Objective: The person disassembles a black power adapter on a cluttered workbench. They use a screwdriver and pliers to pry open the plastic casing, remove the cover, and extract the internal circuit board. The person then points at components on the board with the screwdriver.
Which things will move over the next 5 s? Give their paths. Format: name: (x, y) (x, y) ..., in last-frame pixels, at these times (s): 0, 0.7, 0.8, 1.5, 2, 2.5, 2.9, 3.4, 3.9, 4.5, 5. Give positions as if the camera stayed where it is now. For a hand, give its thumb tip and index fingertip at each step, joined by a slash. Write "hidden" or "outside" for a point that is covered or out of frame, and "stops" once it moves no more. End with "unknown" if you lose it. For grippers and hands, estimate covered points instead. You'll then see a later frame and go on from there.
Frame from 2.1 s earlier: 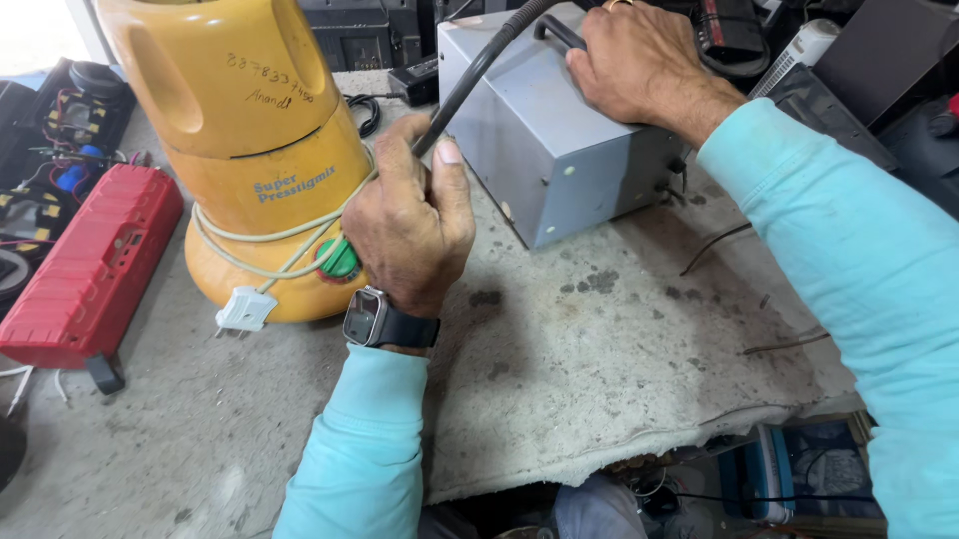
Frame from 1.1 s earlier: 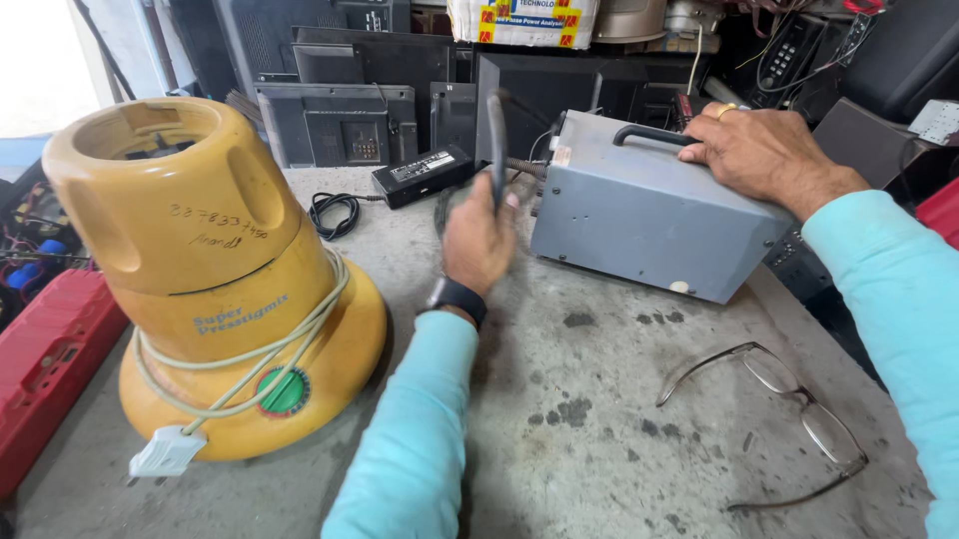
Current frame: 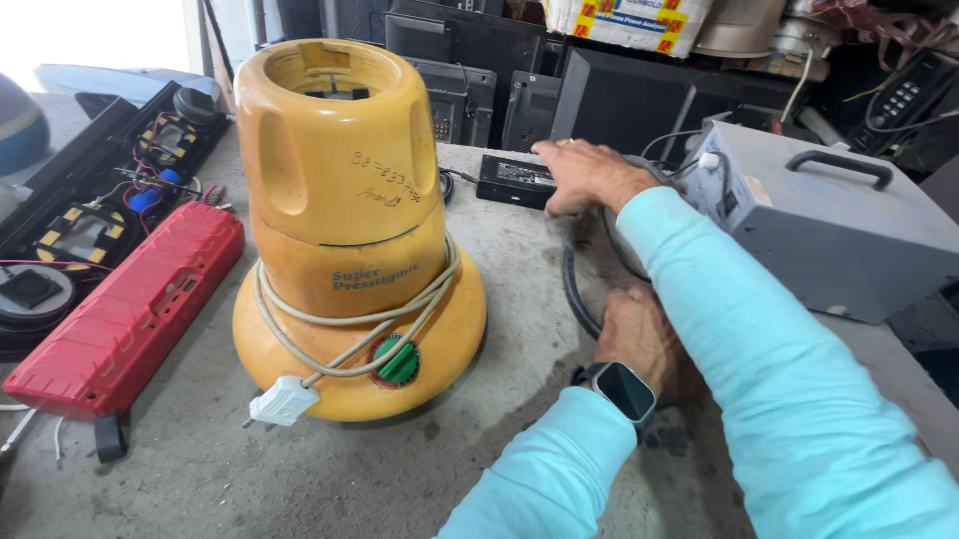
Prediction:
thick black hose: (575, 292) (553, 226) (552, 230) (557, 261) stops
black power adapter with cord: (520, 181) outside outside outside outside (614, 519) (605, 492) (592, 467) (568, 453) (555, 445) (555, 445)
brown-framed eyeglasses: (876, 466) (876, 466) (876, 466) (876, 466) (876, 466) (876, 466) (876, 466) (876, 466) (876, 466) (876, 466) (867, 446)
left hand: (688, 347)/(669, 339) (712, 331)/(664, 283) (691, 321)/(658, 297) outside/(510, 492) outside/(364, 468) outside outside/(495, 492) (515, 493)/(481, 494) (499, 487)/(470, 496) (494, 509)/(472, 483) (496, 513)/(472, 479)
right hand: (549, 213)/(532, 149) (695, 82)/outside (770, 93)/outside outside/(638, 488) outside/(621, 491) (623, 529)/(649, 436) (637, 520)/(658, 439) (657, 506)/(653, 424) (720, 533)/(684, 496) outside/(795, 518) (932, 529)/(933, 497)

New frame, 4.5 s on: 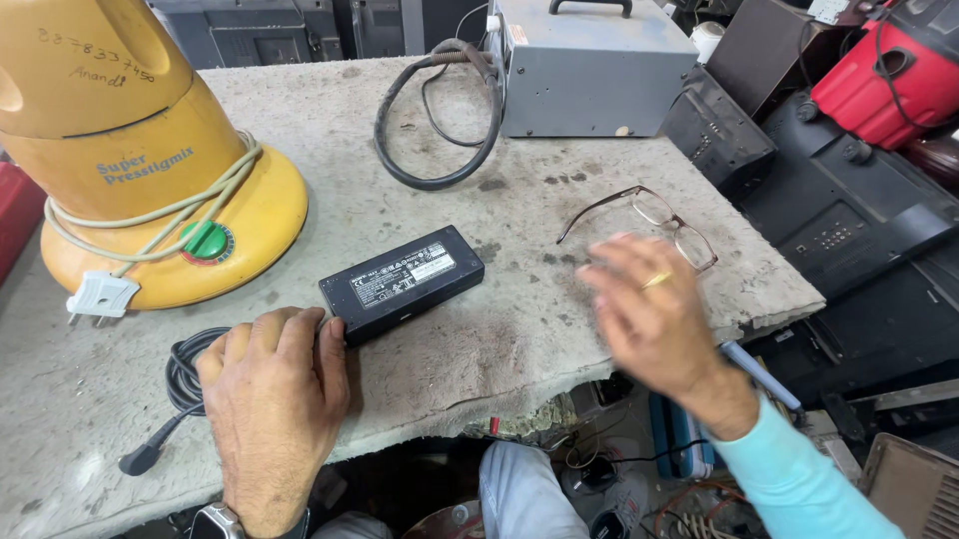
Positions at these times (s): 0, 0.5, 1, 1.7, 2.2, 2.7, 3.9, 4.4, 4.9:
brown-framed eyeglasses: (652, 222) (655, 221) (639, 180) (604, 255) stops
red-handled pliers: (478, 428) (478, 428) (478, 428) (478, 428) (509, 435) (539, 441) hidden hidden (616, 281)
left hand: (335, 326)/(316, 317) (333, 326)/(309, 310) (298, 373)/(273, 350) (349, 432)/(291, 389) (328, 461)/(289, 412) (324, 466)/(295, 413) (305, 484)/(292, 429) (279, 489)/(294, 442) (278, 497)/(293, 452)
right hand: (599, 293)/(583, 273) (700, 264)/(699, 241) (659, 220)/(667, 208) (489, 411)/(516, 409) (497, 329)/(486, 340) (542, 423)/(518, 405) unknown

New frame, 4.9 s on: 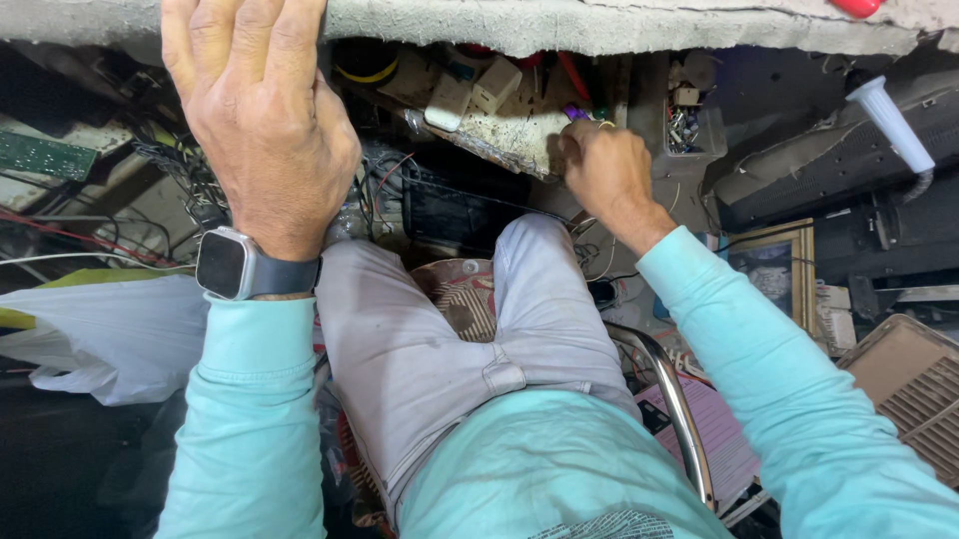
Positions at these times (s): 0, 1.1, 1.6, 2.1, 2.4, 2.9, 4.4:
yellow screwdriver: hidden hidden hidden hidden (639, 105) (690, 160) outside
left hand: (295, 78)/outside (303, 91)/(322, 21) (301, 82)/outside (306, 69)/outside (309, 62)/outside outside outside
right hand: (558, 132)/(563, 134) (580, 57)/(588, 49) outside outside (641, 127)/(626, 125) (622, 190)/(614, 176) outside

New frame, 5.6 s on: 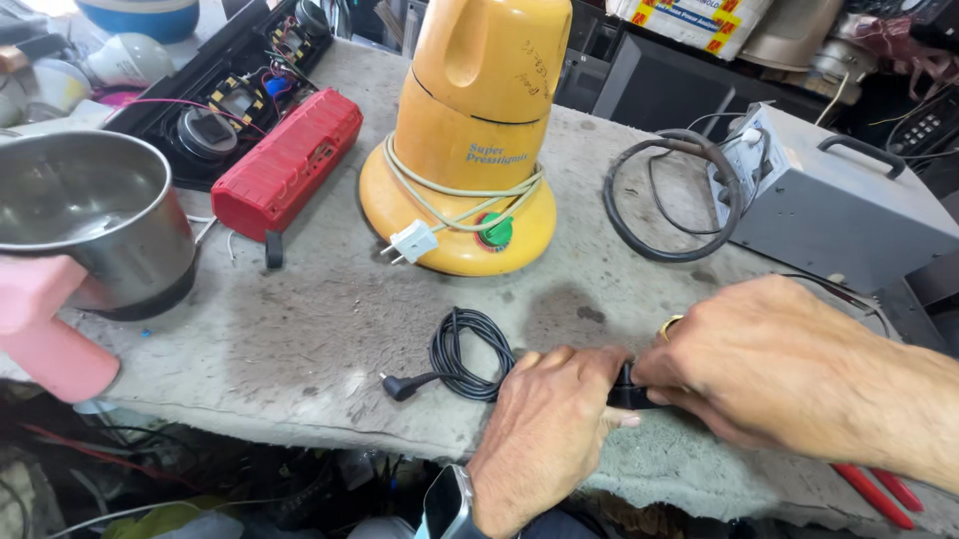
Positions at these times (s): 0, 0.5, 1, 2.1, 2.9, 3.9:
black power adapter with cord: (628, 385) (614, 388) (679, 395) (682, 387) (693, 385) (672, 377)
red-handled pliers: (874, 490) (874, 490) (874, 490) (874, 490) (874, 490) (845, 401)
yellow screwdriver: hidden hidden (740, 381) hidden (801, 331) (784, 311)
left hand: (622, 413)/(615, 361) (656, 412)/(618, 361) (634, 403)/(617, 357) (748, 350)/(761, 335) (790, 356)/(780, 352) (774, 350)/(759, 347)
right hand: (662, 394)/(661, 385) (688, 412)/(637, 386) (794, 419)/(754, 375) (794, 363)/(761, 316) (821, 314)/(844, 286) (839, 444)/(824, 376)

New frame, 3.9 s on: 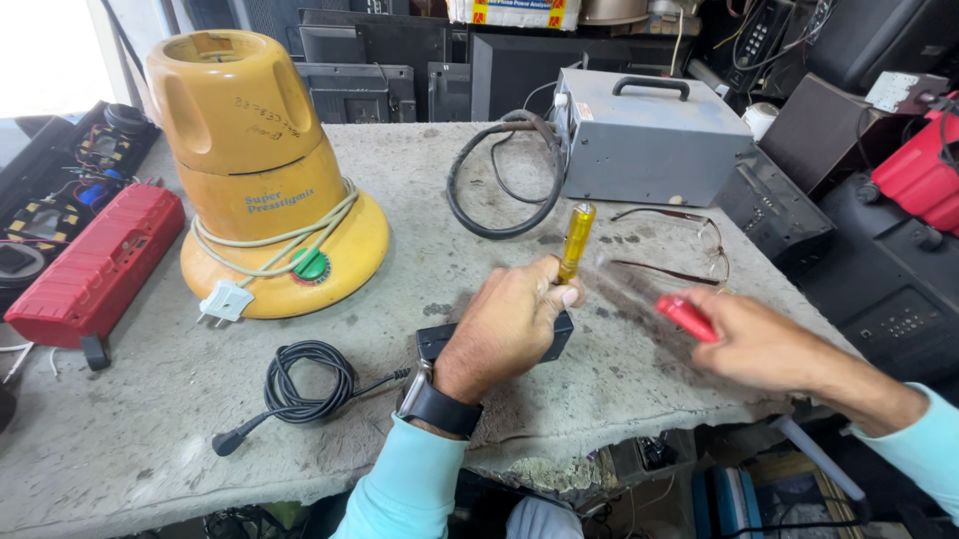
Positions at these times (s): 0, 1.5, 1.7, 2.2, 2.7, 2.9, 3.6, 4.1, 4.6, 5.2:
black power adapter with cord: (502, 341) (498, 341) (515, 344) (515, 371) (541, 323) (525, 336) (547, 375) (540, 362) (507, 296) (454, 302)
red-handled pliers: (674, 310) hidden hidden (702, 345) stops
yellow screwdriver: (574, 252) (587, 262) (620, 236) (604, 303) hidden hidden hidden hidden (628, 331) (628, 331)
left hand: (573, 289)/(570, 290) (577, 295)/(570, 289) (563, 305)/(549, 262) (538, 396)/(527, 304) (554, 413)/(538, 268) (562, 417)/(520, 300) (566, 441)/(527, 340) (546, 425)/(515, 333) (547, 312)/(490, 257) (414, 248)/(408, 250)
right hand: (695, 349)/(674, 292) (609, 299)/(615, 229) (598, 248)/(594, 238) (618, 301)/(615, 272) (532, 385)/(529, 264) (522, 404)/(521, 285) (541, 432)/(538, 322) (548, 415)/(528, 318) (519, 349)/(499, 240) (622, 306)/(624, 292)

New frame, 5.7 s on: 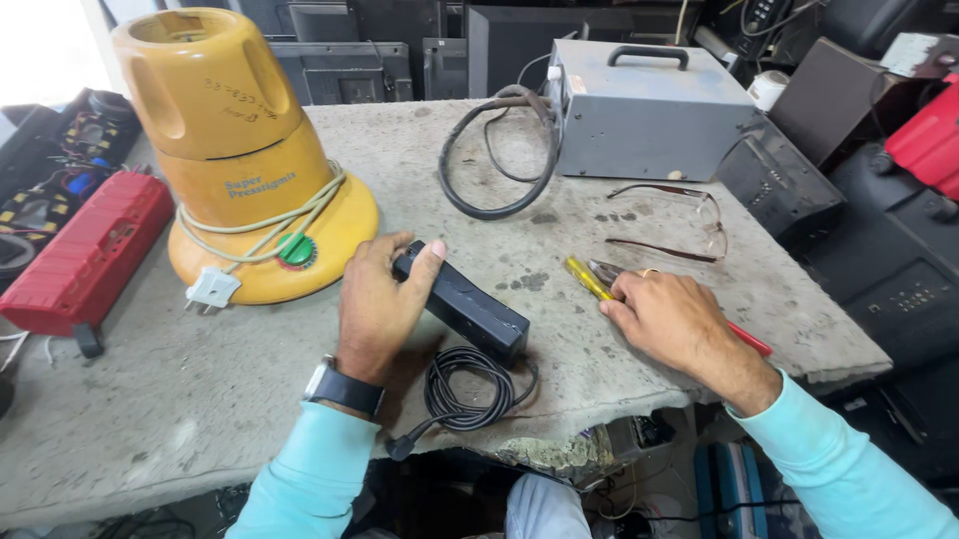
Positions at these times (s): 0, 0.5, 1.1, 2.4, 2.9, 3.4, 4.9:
black power adapter with cord: (465, 304) (479, 313) (477, 313) (486, 319) stops
red-handled pliers: (704, 317) (704, 317) (704, 317) (704, 317) (675, 304) (709, 267) (579, 87)
yellow screwdriver: (593, 284) (508, 217) (458, 215) (435, 223) (434, 222) (440, 226) (461, 226)
left hand: (442, 247)/(409, 241) (453, 272)/(459, 263) (469, 278)/(476, 243) (485, 285)/(501, 285) stops
right hand: (606, 305)/(624, 301) (505, 280)/(504, 241) (505, 278)/(491, 248) (548, 285)/(535, 230) (675, 337)/(693, 294) (718, 271)/(701, 272) (616, 174)/(570, 33)

